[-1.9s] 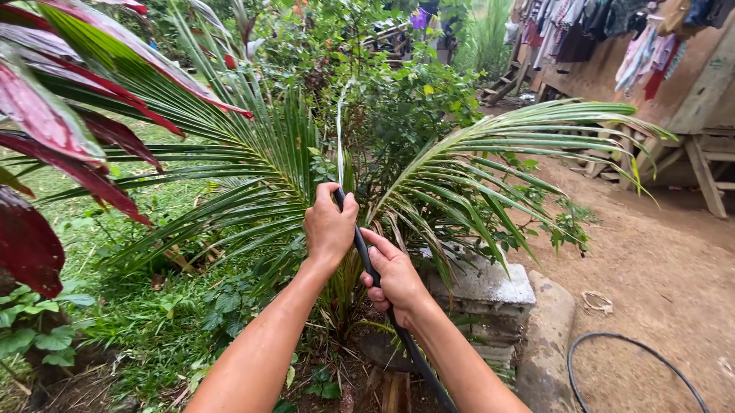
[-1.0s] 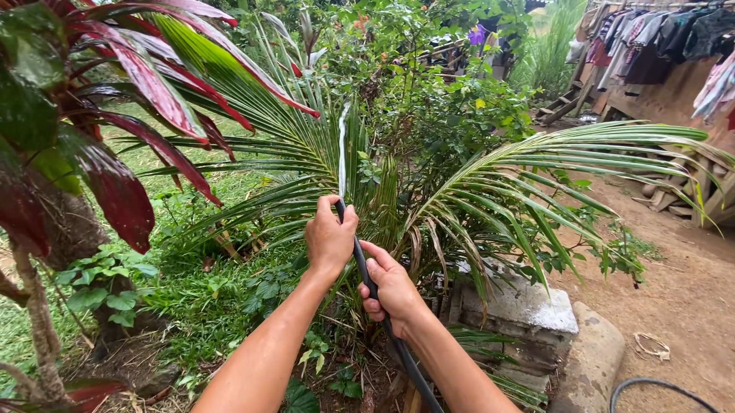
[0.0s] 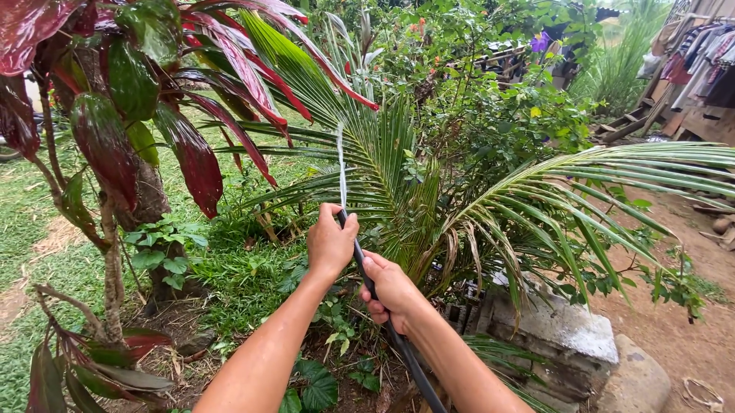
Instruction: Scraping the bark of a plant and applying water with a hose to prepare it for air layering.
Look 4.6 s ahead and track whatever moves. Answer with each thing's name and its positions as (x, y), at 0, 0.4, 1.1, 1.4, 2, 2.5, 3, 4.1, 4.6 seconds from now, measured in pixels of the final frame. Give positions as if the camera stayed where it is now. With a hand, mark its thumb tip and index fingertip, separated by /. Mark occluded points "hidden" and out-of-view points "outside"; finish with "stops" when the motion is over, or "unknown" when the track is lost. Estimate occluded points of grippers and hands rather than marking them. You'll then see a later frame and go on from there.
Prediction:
black garden hose: (392, 330) (387, 329) (376, 319) (351, 315) (299, 281) (266, 265) (237, 280) (288, 271) (299, 265)
left hand: (355, 216)/(340, 215) (355, 215)/(340, 215) (331, 205)/(315, 202) (305, 201)/(290, 200) (236, 162)/(215, 158) (178, 147)/(158, 148) (127, 153)/(110, 158) (195, 107)/(169, 104) (195, 106)/(172, 107)
right hand: (366, 261)/(357, 250) (367, 260)/(355, 249) (344, 250)/(335, 238) (319, 249)/(311, 236) (257, 213)/(248, 202) (212, 200)/(197, 190) (168, 209)/(152, 202) (224, 180)/(220, 146) (230, 178)/(217, 141)

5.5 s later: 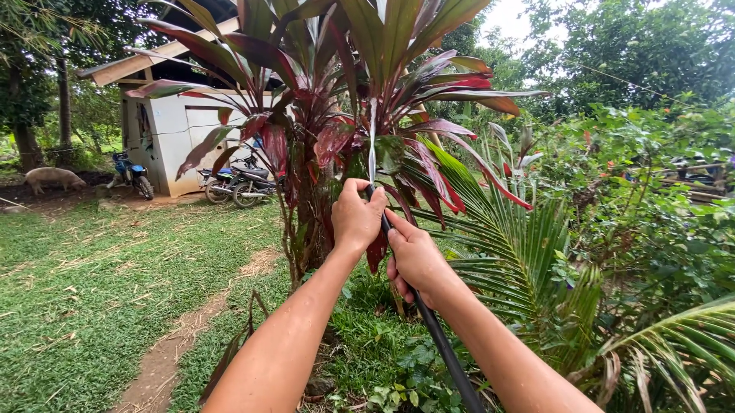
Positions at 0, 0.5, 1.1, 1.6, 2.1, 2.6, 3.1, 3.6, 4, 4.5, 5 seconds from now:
black garden hose: (423, 307) (363, 282) (312, 267) (314, 265) (349, 275) (400, 294) (457, 311) (523, 342) (588, 377) outside outside
left hand: (382, 190)/(369, 192) (309, 174)/(295, 177) (258, 163)/(249, 167) (266, 167)/(257, 169) (318, 176)/(308, 176) (375, 196)/(366, 195) (435, 205)/(424, 203) (504, 226)/(490, 222) (570, 246)/(552, 241) (650, 288)/(629, 282) (655, 305)/(633, 297)
right hand: (391, 233)/(389, 211) (323, 213)/(317, 193) (271, 200)/(269, 183) (278, 202)/(277, 184) (322, 209)/(321, 194) (378, 226)/(377, 211) (437, 240)/(437, 224) (504, 261)/(503, 244) (570, 288)/(568, 266) (658, 339)/(652, 314) (663, 359)/(648, 347)

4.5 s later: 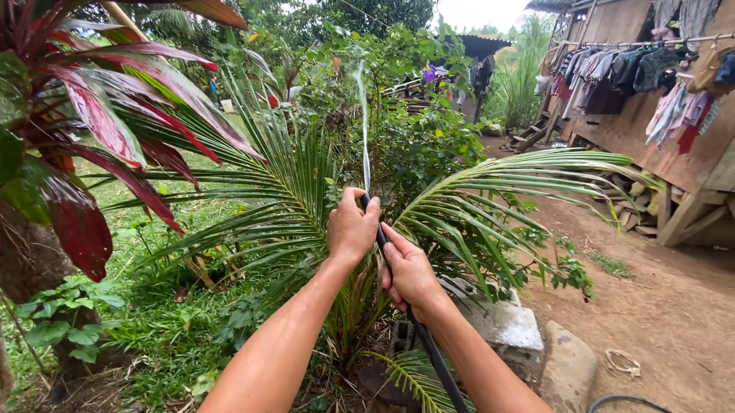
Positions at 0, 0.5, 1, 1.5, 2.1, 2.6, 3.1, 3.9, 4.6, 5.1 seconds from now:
black garden hose: (416, 322) (420, 327) (377, 317) (352, 312) (337, 311) (339, 316) (337, 321) (315, 330) (330, 332) (364, 345)
left hand: (376, 201)/(363, 199) (383, 213)/(369, 211) (350, 213)/(341, 211) (325, 210)/(315, 210) (309, 212)/(302, 211) (311, 215)/(302, 215) (306, 218)/(297, 218) (271, 224)/(260, 224) (293, 223)/(282, 222) (334, 232)/(324, 229)
right hand: (385, 246)/(380, 224) (393, 257)/(385, 250) (358, 254)/(348, 262) (331, 249)/(322, 258) (318, 249)/(308, 261) (320, 253)/(310, 268) (315, 256)/(306, 272) (284, 263)/(275, 279) (303, 263)/(293, 279) (344, 272)/(332, 288)

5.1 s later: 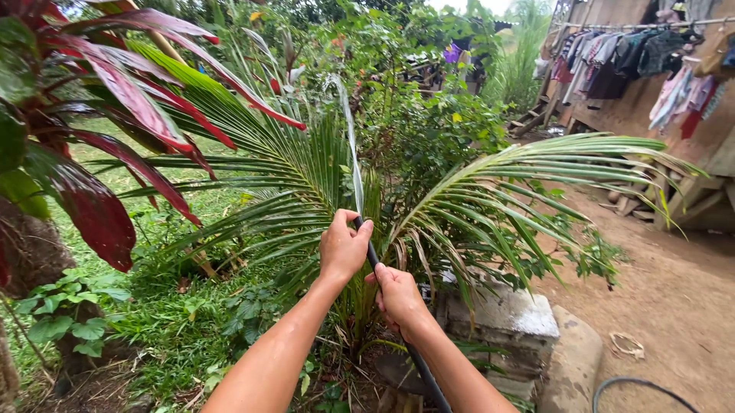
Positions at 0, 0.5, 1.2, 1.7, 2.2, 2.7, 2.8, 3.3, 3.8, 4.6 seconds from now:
black garden hose: (407, 342) (437, 364) (484, 365) (502, 373) (488, 383) (450, 377) (439, 378) (417, 379) (466, 392) outside
left hand: (369, 223)/(356, 220) (402, 234)/(389, 229) (462, 239)/(447, 232) (486, 252)/(469, 244) (471, 269)/(455, 261) (424, 265)/(408, 257) (410, 264)/(395, 257) (388, 263)/(373, 257) (449, 271)/(433, 261) (492, 297)/(476, 284)
right hand: (381, 266)/(368, 283) (412, 276)/(397, 294) (464, 277)/(457, 301) (486, 289)/(478, 314) (472, 302)/(465, 332) (428, 297)/(425, 329) (416, 296)/(413, 328) (394, 295)/(391, 325) (449, 303)/(445, 334) (491, 329)/(483, 362)

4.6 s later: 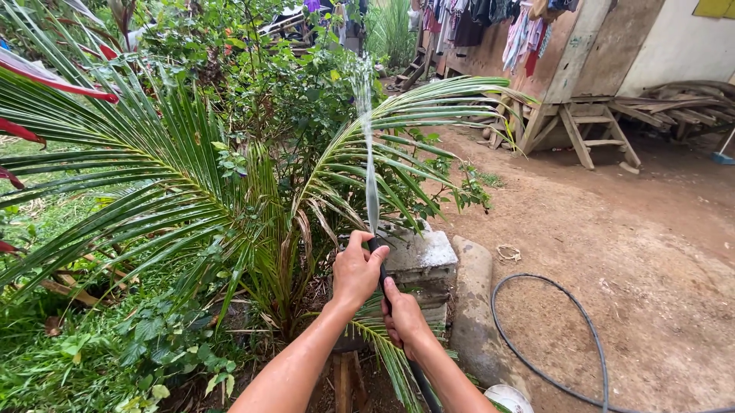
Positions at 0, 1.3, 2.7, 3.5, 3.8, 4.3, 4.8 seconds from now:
black garden hose: (411, 363) (381, 363) (340, 379) (351, 385) (357, 383) (379, 380) (412, 377)
left hand: (385, 248)/(370, 240) (344, 261)/(326, 254) (289, 284)/(272, 282) (298, 288)/(281, 287) (305, 281)/(287, 278) (338, 271)/(319, 262) (376, 272)/(359, 265)
right hand: (389, 278)/(388, 310) (351, 290)/(353, 324) (303, 311)/(312, 346) (312, 314)/(320, 350) (319, 307)/(326, 342) (348, 297)/(351, 332) (385, 298)/(386, 333)

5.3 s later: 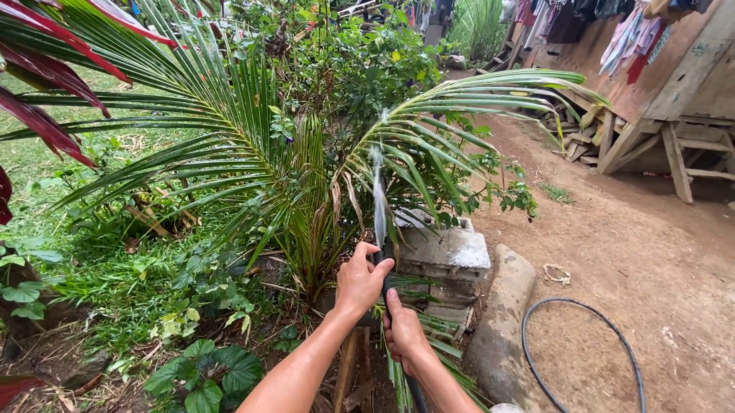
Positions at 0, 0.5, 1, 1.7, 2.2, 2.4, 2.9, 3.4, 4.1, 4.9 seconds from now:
black garden hose: (404, 369) (352, 350) (278, 337) (240, 337) (228, 347) (226, 350) (217, 347) (182, 336) (138, 314) (201, 301)
left hand: (391, 262)/(375, 252) (315, 243)/(298, 240) (221, 243)/(204, 243) (160, 254)/(139, 259) (137, 264)/(115, 268) (132, 266)/(111, 273) (118, 261)/(97, 268) (90, 252)/(71, 257) (67, 228)/(52, 231) (148, 219)/(133, 221)
right hand: (394, 289)/(389, 323) (322, 271)/(327, 306) (232, 268)/(244, 302) (175, 280)/(196, 312) (155, 292)/(181, 323) (152, 293)/(178, 325) (139, 288)/(165, 321) (107, 280)/(131, 311) (77, 254)/(92, 284) (154, 241)/(165, 269)

